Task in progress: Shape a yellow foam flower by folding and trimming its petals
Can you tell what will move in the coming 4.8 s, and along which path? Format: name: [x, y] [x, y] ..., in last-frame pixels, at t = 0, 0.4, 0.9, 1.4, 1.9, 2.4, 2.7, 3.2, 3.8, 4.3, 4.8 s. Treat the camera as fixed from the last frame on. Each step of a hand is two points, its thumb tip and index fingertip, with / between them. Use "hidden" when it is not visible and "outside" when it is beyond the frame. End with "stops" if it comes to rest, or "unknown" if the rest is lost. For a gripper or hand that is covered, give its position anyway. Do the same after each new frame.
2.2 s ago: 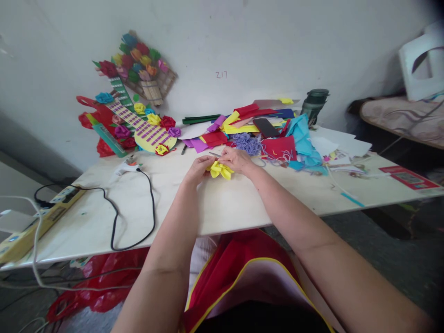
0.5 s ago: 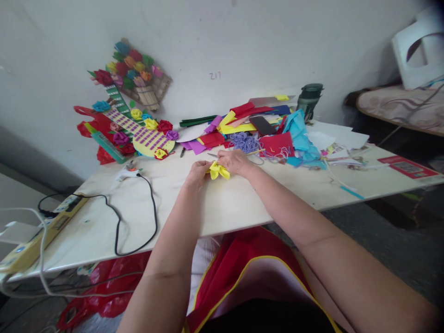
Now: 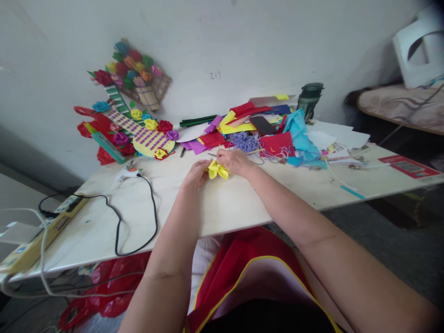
yellow foam flower: [218, 170] [218, 170] [218, 171] [219, 169] [217, 168] [217, 167] [214, 161] [218, 159] [221, 169] stops
left hand: [215, 160]/[212, 164] [213, 162]/[214, 162] [213, 164]/[215, 163] [213, 161]/[215, 163] [208, 155]/[212, 160] [209, 154]/[211, 161] [202, 152]/[206, 157] [208, 152]/[211, 154] [213, 158]/[212, 155] stops
right hand: [219, 163]/[219, 165] [218, 161]/[219, 165] [219, 162]/[220, 164] [219, 161]/[218, 162] [221, 160]/[219, 160] [224, 160]/[221, 160] [231, 155]/[230, 155] [221, 156]/[225, 158] [225, 162]/[224, 163] [223, 161]/[219, 160] [222, 160]/[218, 159]

